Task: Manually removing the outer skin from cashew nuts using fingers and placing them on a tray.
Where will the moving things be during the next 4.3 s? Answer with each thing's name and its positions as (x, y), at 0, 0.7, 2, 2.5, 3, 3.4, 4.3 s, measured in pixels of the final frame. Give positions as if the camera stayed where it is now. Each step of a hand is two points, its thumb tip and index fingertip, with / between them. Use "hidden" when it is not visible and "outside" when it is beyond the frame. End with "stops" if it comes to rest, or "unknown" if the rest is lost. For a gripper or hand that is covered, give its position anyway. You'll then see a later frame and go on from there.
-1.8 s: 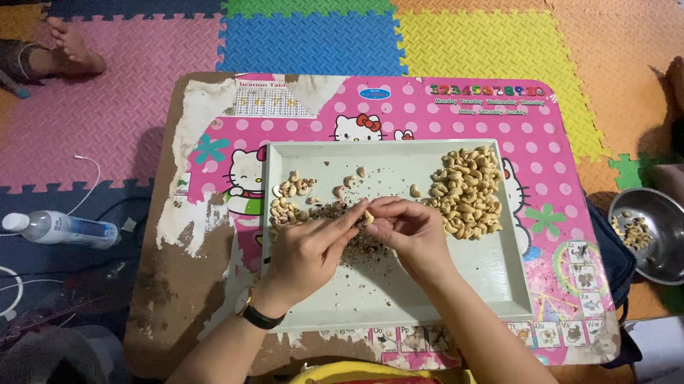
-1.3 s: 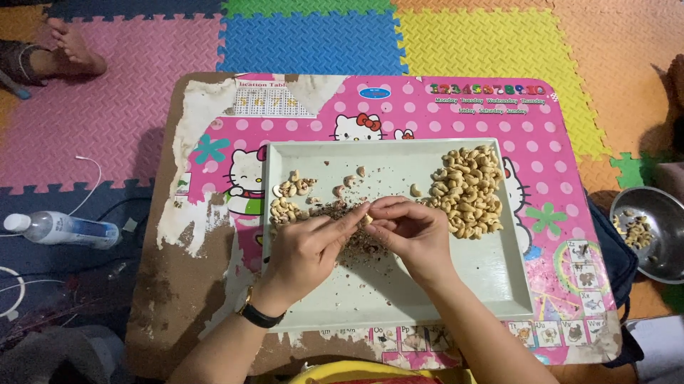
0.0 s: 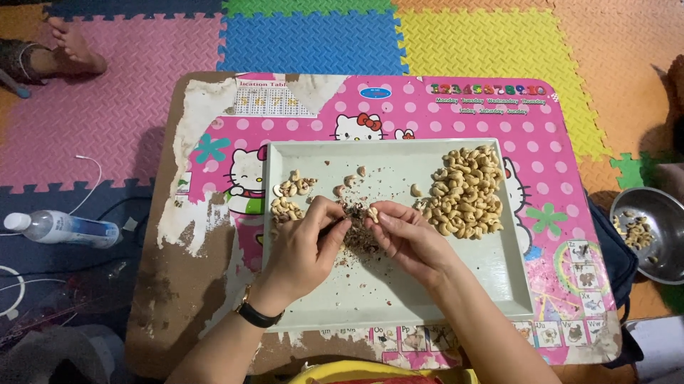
small dark-handled knife: (335, 223) hidden hidden hidden hidden hidden (321, 217)
cashew nut: (373, 214) (377, 216) (371, 217) (373, 217) (373, 222) (372, 231) hidden
left hand: (347, 221)/(346, 219) (355, 228)/(376, 201) (342, 227)/(371, 203) (355, 227)/(376, 207) (344, 227)/(375, 210) (350, 233)/(374, 218) (328, 224)/(341, 206)
right hand: (386, 218)/(375, 207) (383, 215)/(373, 209) (379, 213)/(372, 215) (381, 214)/(371, 215) (382, 217)/(372, 217) (380, 226)/(371, 226) (466, 200)/(472, 184)

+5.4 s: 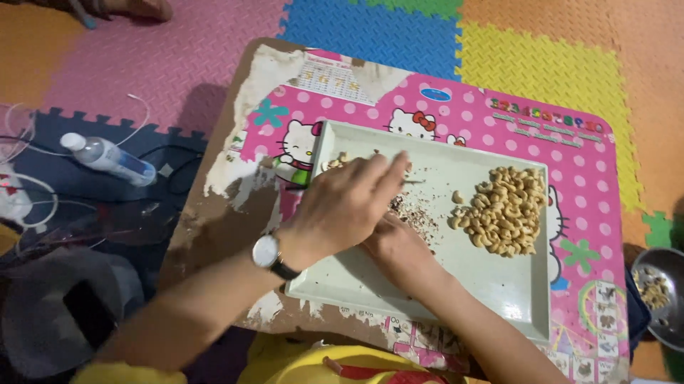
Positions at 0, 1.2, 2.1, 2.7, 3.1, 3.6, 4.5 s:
left hand: (396, 177)/(409, 151) (385, 231)/(412, 213) (383, 230)/(410, 211) stops
right hand: (363, 241)/(363, 234) (411, 231)/(402, 220) (403, 236)/(398, 223) (403, 233)/(399, 222) (399, 238)/(402, 222) stops

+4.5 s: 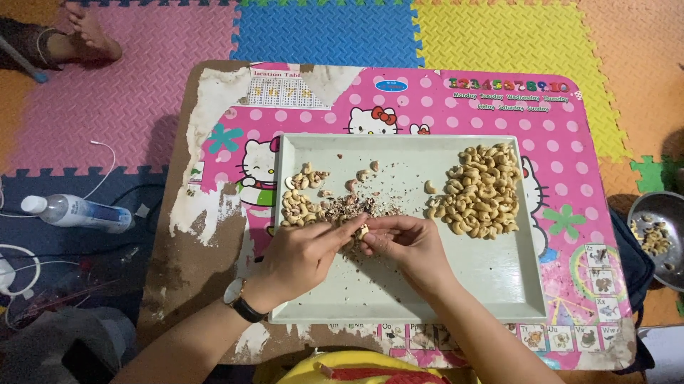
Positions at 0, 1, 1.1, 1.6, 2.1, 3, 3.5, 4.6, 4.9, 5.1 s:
left hand: (341, 234)/(365, 214) (346, 238)/(370, 216) (341, 237)/(368, 217) (345, 239)/(368, 218) (349, 245)/(375, 221) (348, 243)/(373, 220) (341, 238)/(370, 223) (349, 244)/(372, 214) stops

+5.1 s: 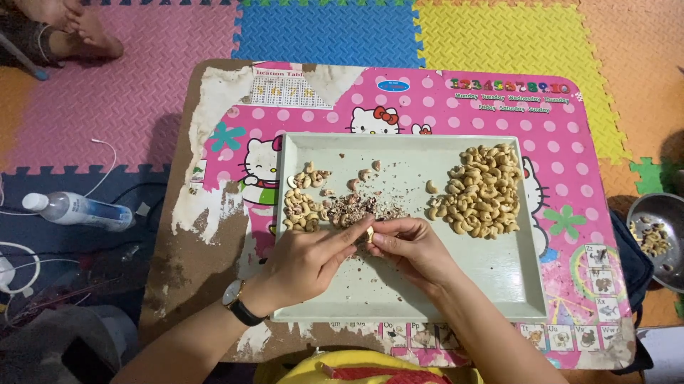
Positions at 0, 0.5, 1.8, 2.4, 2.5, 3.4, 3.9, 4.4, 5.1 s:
left hand: (352, 244)/(376, 214) (353, 244)/(377, 216) (351, 241)/(374, 214) (342, 231)/(372, 216) (344, 230)/(372, 215) (344, 238)/(373, 217) (356, 253)/(378, 237) (358, 255)/(382, 233) (337, 245)/(376, 223)
right hand: (378, 239)/(374, 226) (377, 239)/(375, 227) (378, 240)/(369, 228) (377, 239)/(366, 231) (377, 240)/(366, 231) (377, 237)/(369, 228) (379, 239)/(372, 234) (381, 239)/(369, 240) (379, 238)/(369, 230)

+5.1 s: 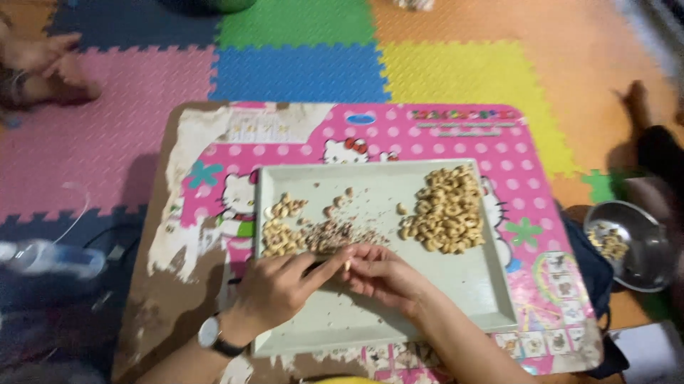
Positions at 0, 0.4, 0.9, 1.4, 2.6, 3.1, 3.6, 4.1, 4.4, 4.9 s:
small dark-handled knife: (321, 261) hidden hidden hidden (258, 243) hidden hidden hidden hidden hidden
left hand: (311, 271)/(346, 247) (310, 271)/(332, 241) (300, 261)/(320, 240) (286, 251)/(289, 221) (269, 241)/(273, 238) (308, 271)/(322, 239) (311, 268)/(326, 235) (309, 264)/(330, 241) (311, 267)/(332, 241) (305, 262)/(330, 244)
right hand: (352, 262)/(342, 255) (353, 277)/(338, 253) (387, 247)/(380, 245) (426, 217)/(426, 199) (298, 257)/(287, 246) (339, 264)/(331, 249) (340, 269)/(335, 248) (330, 274)/(332, 253) stops

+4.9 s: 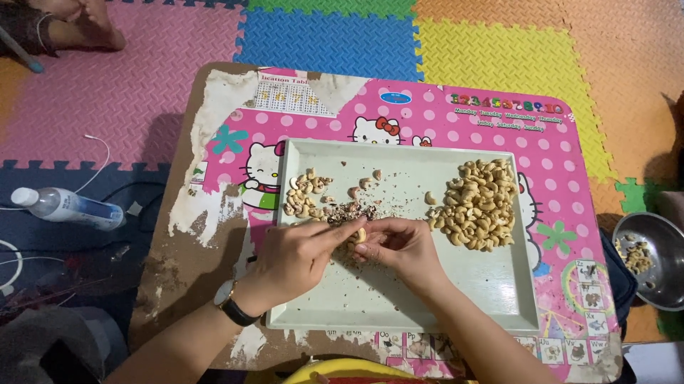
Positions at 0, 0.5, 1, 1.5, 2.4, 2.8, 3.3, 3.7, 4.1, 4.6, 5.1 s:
left hand: (336, 236)/(363, 219) (335, 235)/(364, 220) (345, 239)/(367, 220) (343, 239)/(365, 222) (338, 236)/(364, 224) (339, 231)/(360, 209) (341, 236)/(364, 214) (332, 231)/(362, 213) (343, 240)/(367, 216) (346, 243)/(371, 219) (347, 244)/(369, 222)
right hand: (356, 251)/(360, 232) (357, 251)/(363, 231) (359, 250)/(365, 228) (357, 250)/(366, 230) (356, 251)/(363, 234) (372, 234)/(357, 224) (368, 239)/(361, 222) (371, 239)/(360, 228) (374, 236)/(361, 225) stops

